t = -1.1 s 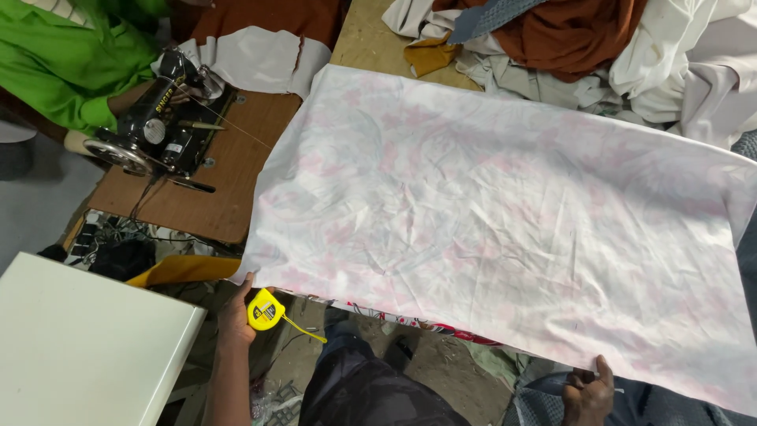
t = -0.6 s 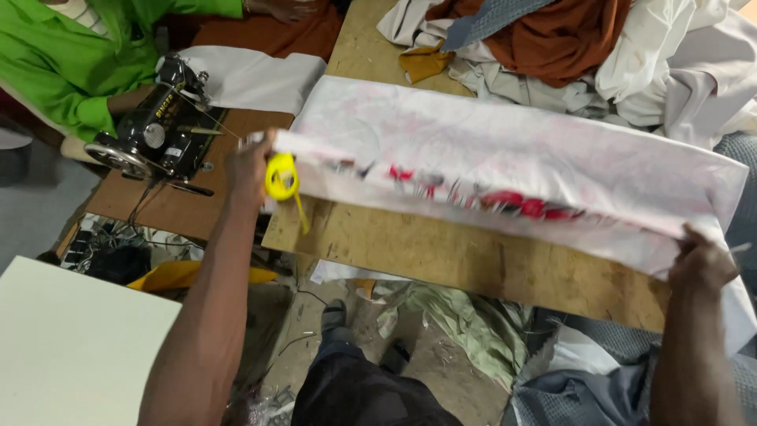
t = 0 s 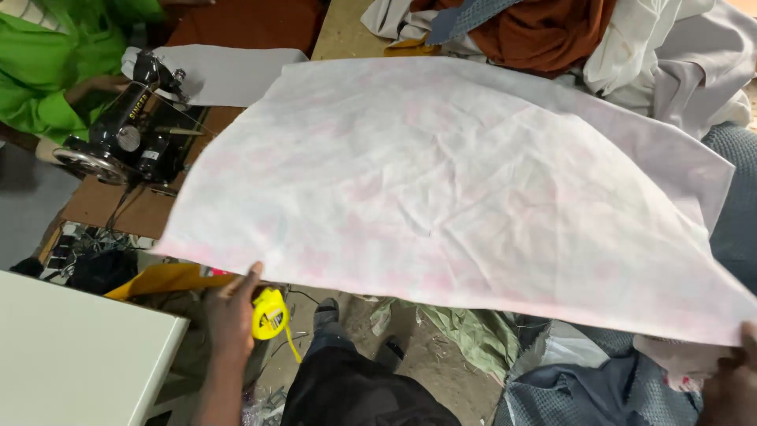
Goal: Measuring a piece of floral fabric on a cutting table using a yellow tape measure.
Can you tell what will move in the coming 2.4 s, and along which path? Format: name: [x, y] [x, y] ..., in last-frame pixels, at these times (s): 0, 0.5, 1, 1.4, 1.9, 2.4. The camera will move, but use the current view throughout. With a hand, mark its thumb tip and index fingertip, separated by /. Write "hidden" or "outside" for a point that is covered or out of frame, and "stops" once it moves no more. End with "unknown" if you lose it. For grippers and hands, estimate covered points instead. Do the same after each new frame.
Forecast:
white and pink floral fabric: [461, 199] [482, 218] stops
yellow tape measure: [269, 315] [295, 330] [300, 333] [299, 339] [288, 354] [360, 320]
left hand: [259, 260]/[259, 269] [298, 290]/[285, 311] [302, 294]/[288, 314] [307, 300]/[296, 319] [298, 309]/[300, 321] [377, 274]/[376, 277]
right hand: [736, 339]/[742, 323] [664, 339]/[666, 337] [641, 343]/[634, 331] [597, 380]/[598, 359] [511, 391]/[503, 368] [380, 306]/[372, 308]

